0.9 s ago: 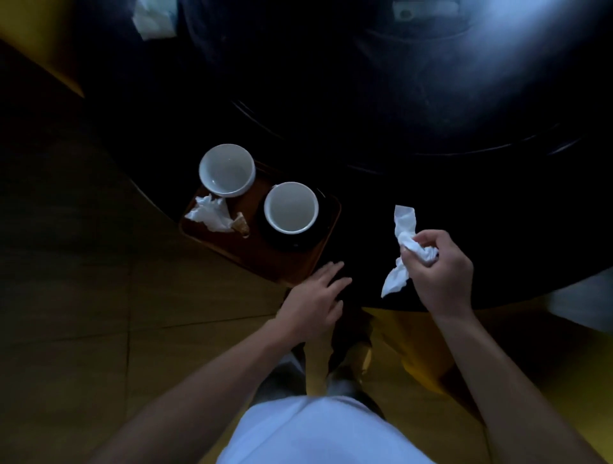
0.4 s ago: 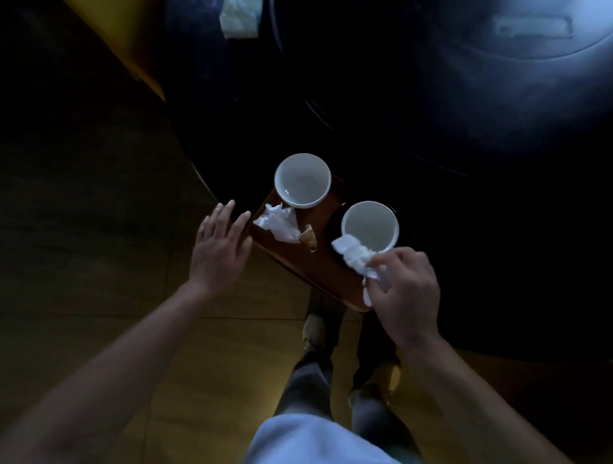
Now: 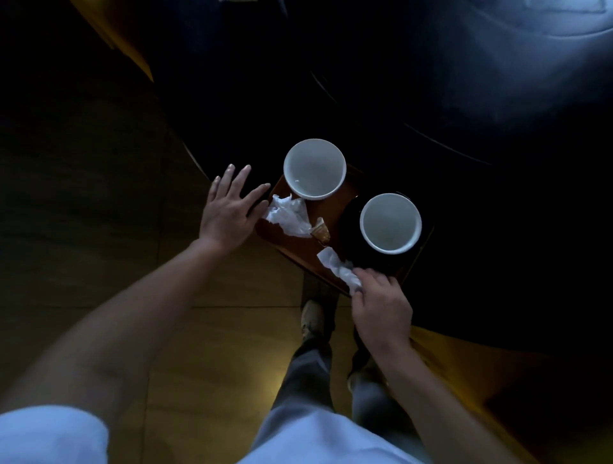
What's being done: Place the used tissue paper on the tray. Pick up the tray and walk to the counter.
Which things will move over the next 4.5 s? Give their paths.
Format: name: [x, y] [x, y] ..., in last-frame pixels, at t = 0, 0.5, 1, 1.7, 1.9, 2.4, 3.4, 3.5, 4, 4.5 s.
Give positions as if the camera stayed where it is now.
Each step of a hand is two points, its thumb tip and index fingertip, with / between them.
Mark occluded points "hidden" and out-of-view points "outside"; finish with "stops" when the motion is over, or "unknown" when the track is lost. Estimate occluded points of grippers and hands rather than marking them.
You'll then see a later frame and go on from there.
crumpled white tissue: [342, 271] [348, 277] [349, 278] [373, 280] [395, 286] [438, 319] outside outside hidden hidden
orange-brown tray with dishes: [340, 228] [340, 229] [340, 232] [347, 227] [358, 228] [383, 235] [435, 272] [430, 306] outside hidden
left hand: [262, 203]/[262, 185] [273, 183]/[268, 162] [277, 185]/[272, 181] [271, 187]/[270, 180] [268, 195]/[273, 164] [266, 202]/[261, 161] [123, 385]/[85, 296] outside unknown
right hand: [356, 290]/[358, 271] [411, 265]/[423, 256] [408, 273]/[414, 277] [426, 262]/[435, 240] [451, 263]/[461, 238] [513, 275]/[545, 234] outside outside unknown

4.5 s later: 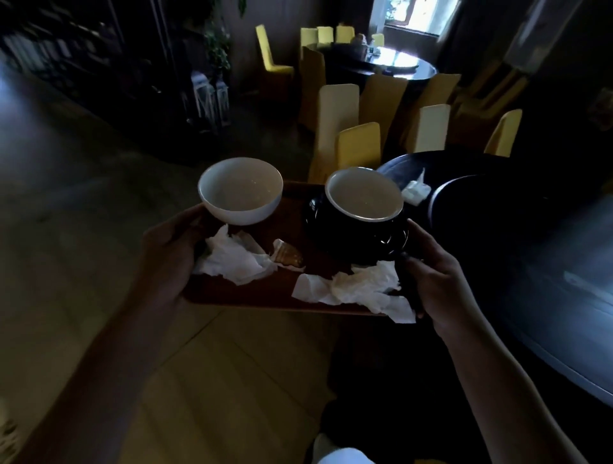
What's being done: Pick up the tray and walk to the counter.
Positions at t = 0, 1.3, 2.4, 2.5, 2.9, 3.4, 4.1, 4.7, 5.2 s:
crumpled white tissue: [359, 290] [68, 253] outside outside outside hidden hidden hidden hidden
orange-brown tray with dishes: [304, 251] outside outside outside hidden hidden hidden hidden hidden
left hand: [207, 217]/[218, 205] outside unknown
right hand: [398, 256]/[396, 217] [50, 196]/[26, 178] outside outside unknown

